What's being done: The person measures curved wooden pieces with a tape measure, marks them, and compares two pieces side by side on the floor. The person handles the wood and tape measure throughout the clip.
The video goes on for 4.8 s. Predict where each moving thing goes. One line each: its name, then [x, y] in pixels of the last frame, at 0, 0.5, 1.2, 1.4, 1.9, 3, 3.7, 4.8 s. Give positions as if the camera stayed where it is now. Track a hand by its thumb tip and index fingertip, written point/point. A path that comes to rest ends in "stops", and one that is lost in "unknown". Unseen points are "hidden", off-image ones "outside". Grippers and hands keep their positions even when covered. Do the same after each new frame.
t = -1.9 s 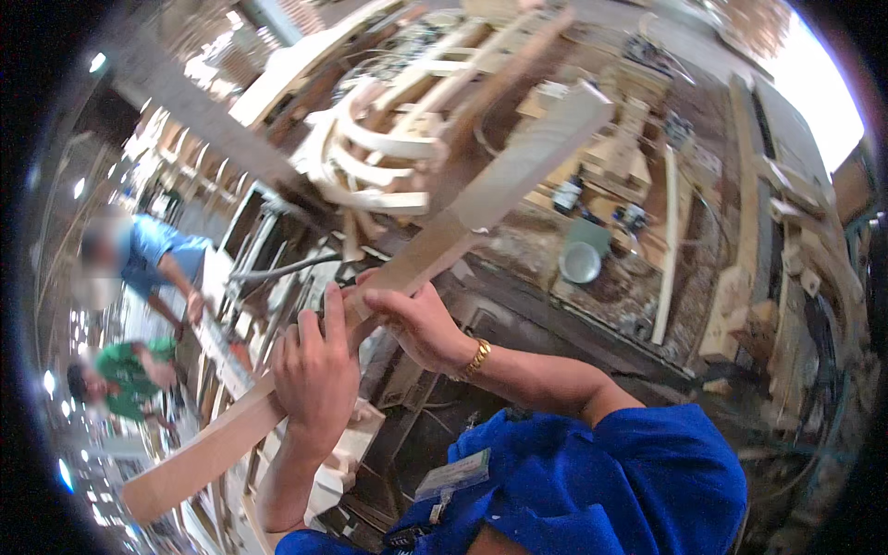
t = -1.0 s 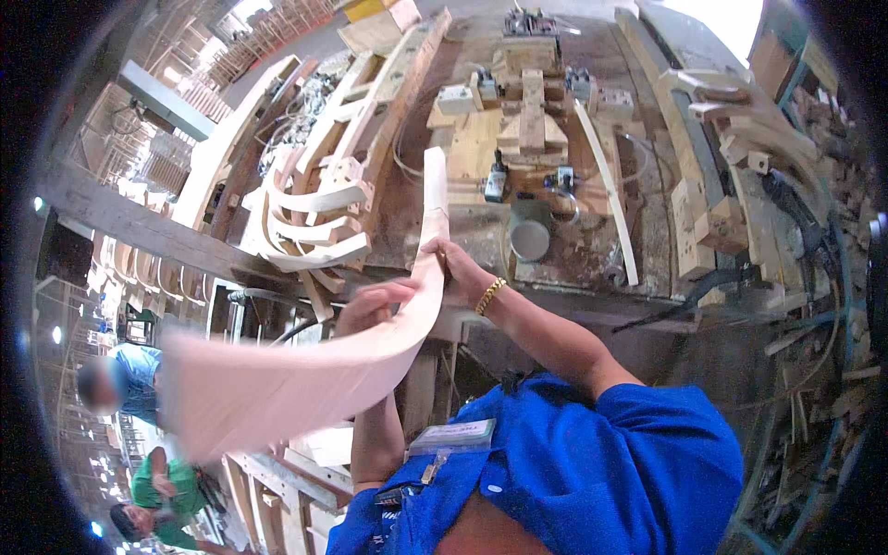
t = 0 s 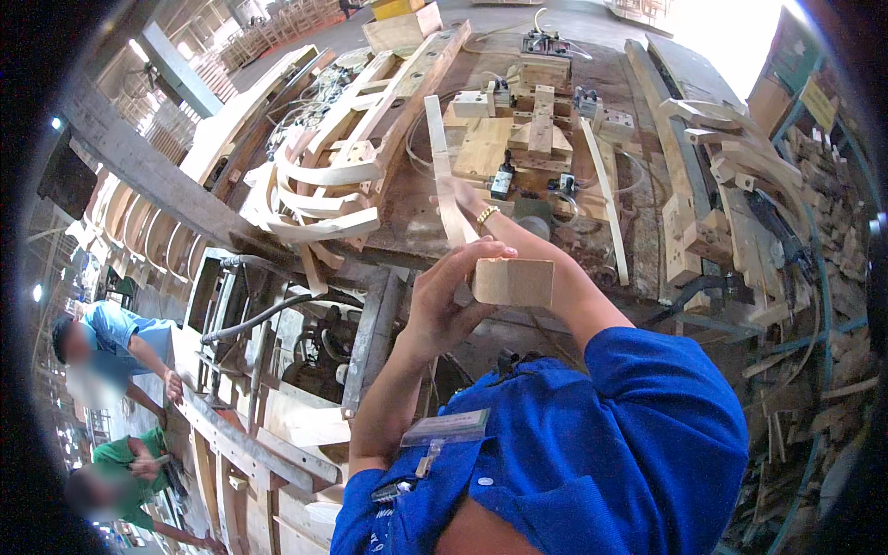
curved wooden piece: [459, 233] [501, 255] [658, 287] [610, 281] [549, 296] [530, 293] [532, 295] [547, 280]
thin straight wooden strip: [609, 198] [609, 198] [591, 170] [552, 155] [452, 155] [430, 149] [437, 152] [417, 155]
left hand: [510, 296]/[497, 247] [565, 360]/[587, 325] [593, 202]/[593, 202] [555, 179]/[555, 178] [460, 177]/[456, 174] [439, 170]/[436, 168] [444, 169]/[440, 163] [421, 164]/[416, 160]
right hand: [435, 174]/[429, 180] [489, 181]/[482, 183] [644, 231]/[632, 232] [588, 212]/[576, 211] [505, 227]/[494, 223] [486, 233]/[479, 218] [488, 233]/[481, 224] [499, 221]/[491, 231]

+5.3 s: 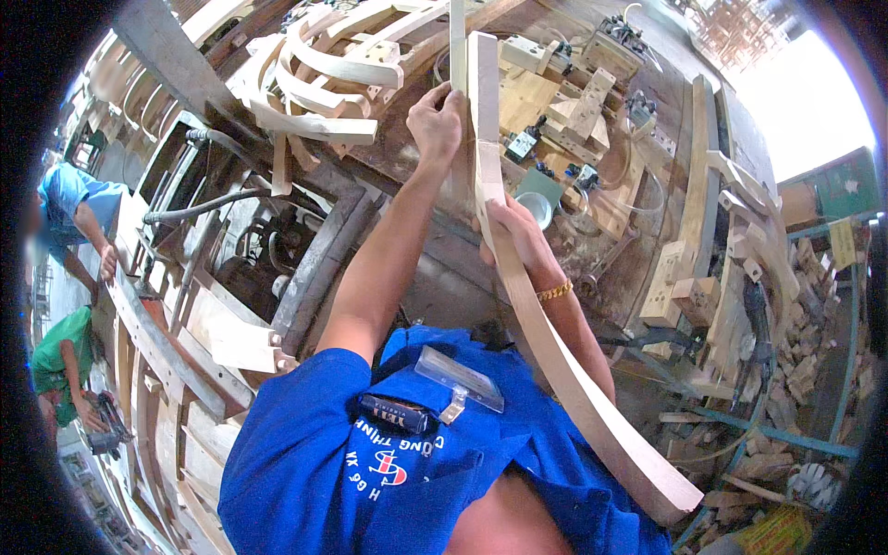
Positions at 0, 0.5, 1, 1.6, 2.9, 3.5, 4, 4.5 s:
curved wooden piece: [516, 284] [512, 280] [508, 282] [483, 275] [663, 320] [556, 185] [538, 179] [537, 187]
thin straight wooden strip: [458, 83] [458, 79] [457, 79] [441, 57] [639, 254] stops
left hand: [456, 91]/[450, 81] [454, 88]/[449, 78] [453, 92]/[450, 83] [436, 83]/[435, 77] [628, 258]/[632, 235] [470, 123]/[452, 97] [505, 118]/[489, 96] [519, 127]/[503, 112]
right hand: [492, 201]/[477, 197] [488, 202]/[474, 197] [483, 202]/[472, 197] [467, 194]/[460, 169] [694, 261]/[679, 255] [632, 196]/[622, 192] [581, 207]/[577, 202] [575, 220]/[571, 224]

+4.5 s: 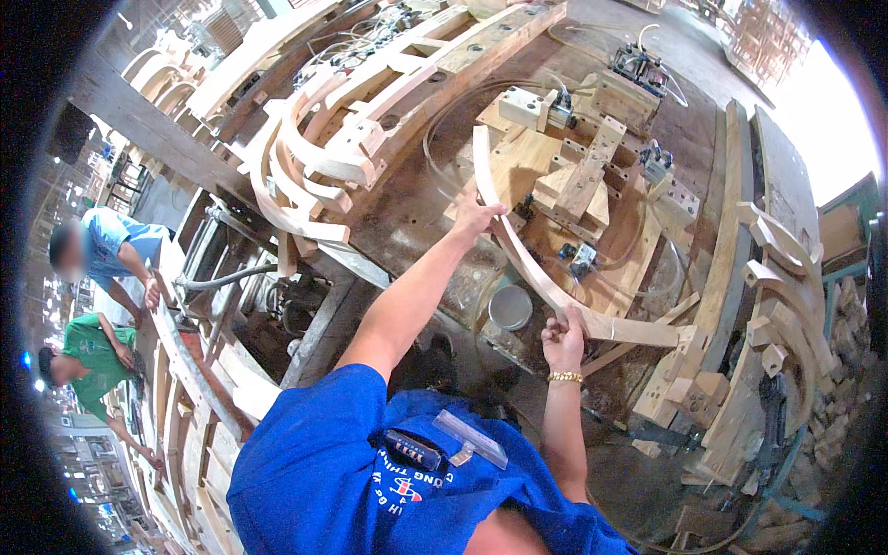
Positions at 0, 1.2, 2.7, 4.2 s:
curved wooden piece: [529, 271] [529, 274] [530, 276] [592, 287]
yellow tape measure: hidden [560, 388] [588, 443] [645, 432]
left hand: [508, 205]/[495, 185] [435, 398]/[437, 396] [518, 232]/[513, 242] [587, 232]/[586, 237]
right hand: [572, 304]/[569, 306] [570, 377]/[564, 372] [593, 433]/[602, 420] [664, 424]/[669, 404]

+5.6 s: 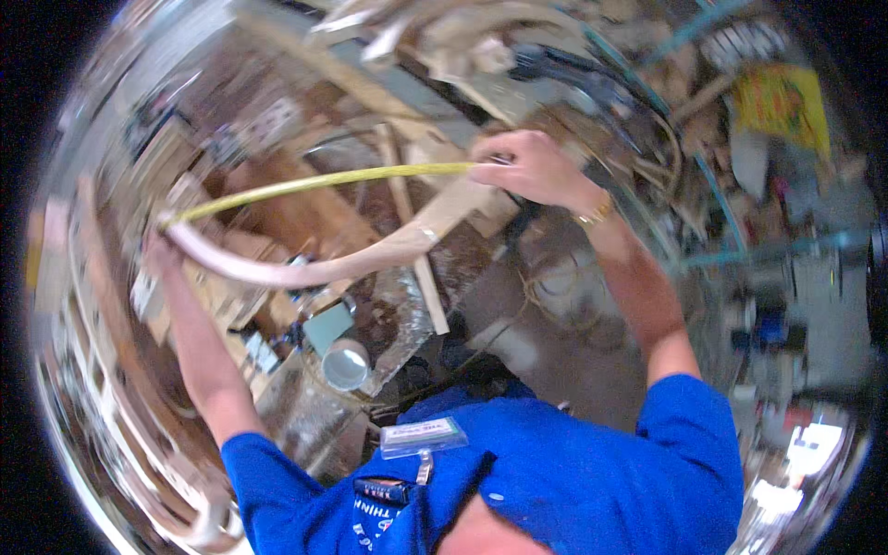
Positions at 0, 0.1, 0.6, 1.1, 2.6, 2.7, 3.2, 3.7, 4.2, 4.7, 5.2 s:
curved wooden piece: [312, 273] [304, 276] [295, 294] [313, 294] [327, 264] [321, 264] [309, 258] [314, 255] [302, 280] [292, 295] [290, 295]
yellow tape measure: [497, 162] [523, 160] [543, 174] [540, 195] [502, 154] [412, 141] [310, 120] [331, 123] [494, 154] [522, 143] [519, 143]
left hand: [147, 216]/[155, 203] [146, 215]/[151, 208] [159, 201]/[161, 201] [178, 190]/[176, 186] [180, 233]/[164, 235] [186, 226]/[169, 230] [182, 223]/[159, 233] [184, 223]/[158, 232] [163, 237]/[150, 235] [164, 234]/[152, 224] [164, 232]/[153, 223]
right hand: [480, 174]/[480, 160] [506, 165]/[501, 149] [533, 172]/[529, 163] [538, 192]/[533, 185] [491, 156]/[489, 155] [400, 138]/[404, 137] [298, 123]/[313, 128] [313, 125]/[334, 128] [481, 152]/[478, 146] [516, 139]/[516, 136] [511, 138]/[513, 136]

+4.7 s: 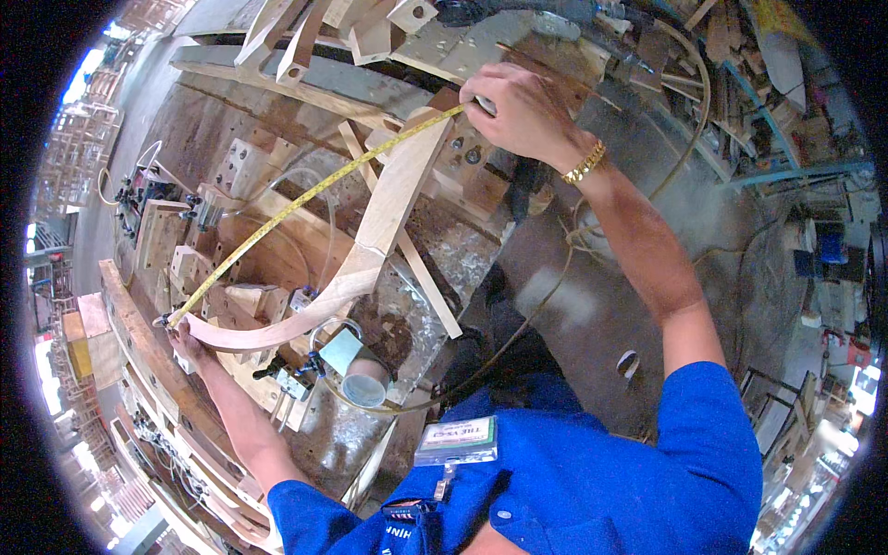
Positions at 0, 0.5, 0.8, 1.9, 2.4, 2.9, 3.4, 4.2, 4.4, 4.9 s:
curved wooden piece: [312, 316] [310, 318] [311, 319] [340, 301] [336, 306] [316, 318] stops
left hand: [178, 308]/[166, 301] [176, 307]/[166, 301] [160, 320]/[165, 301] [173, 320]/[178, 319] [172, 317]/[182, 308] [161, 318]/[170, 309] [158, 306]/[167, 293] [161, 315]/[169, 305] [159, 311]/[167, 300] [159, 308]/[167, 298]

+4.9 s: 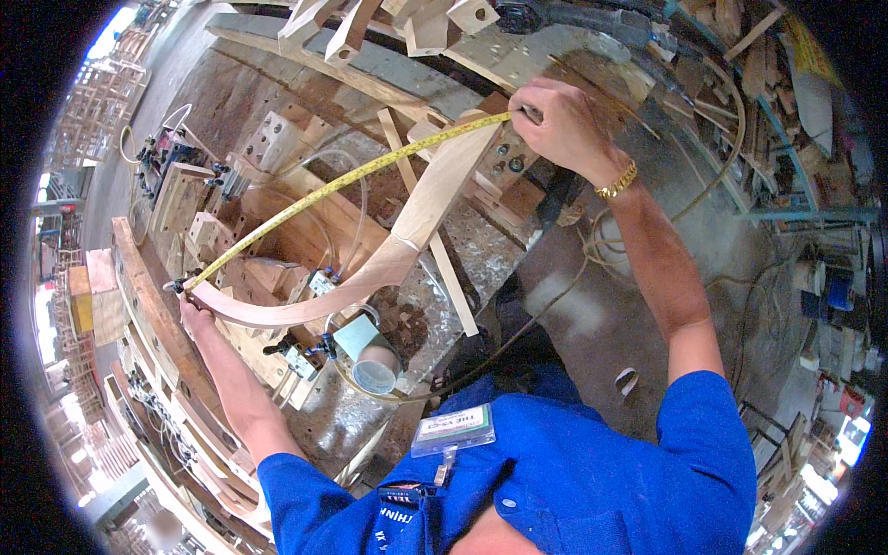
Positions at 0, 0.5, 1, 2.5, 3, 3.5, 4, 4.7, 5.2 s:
curved wooden piece: [333, 300] [359, 291] [366, 275] [324, 289] stops
yellow tape measure: [530, 114] [541, 112] [543, 105] [546, 205] [444, 363] [432, 396] [444, 291] [647, 304] [629, 325]
curved wooden piece: [305, 543] [305, 543] [305, 543] [305, 543] [305, 543] [308, 524] outside [281, 217] [303, 191]
left hand: [172, 272]/[182, 263] [185, 283]/[192, 276] [182, 276]/[189, 270] [208, 439]/[208, 430] [291, 526]/[292, 527] [298, 525]/[309, 524] outside [282, 239]/[267, 221] [301, 222]/[287, 200]
right hand: [517, 111]/[516, 106] [528, 111]/[525, 99] [533, 105]/[527, 94] [536, 221]/[533, 205] [424, 370]/[426, 361] [405, 396]/[408, 388] [417, 272]/[410, 268] [659, 277]/[648, 275] [634, 297]/[624, 294]

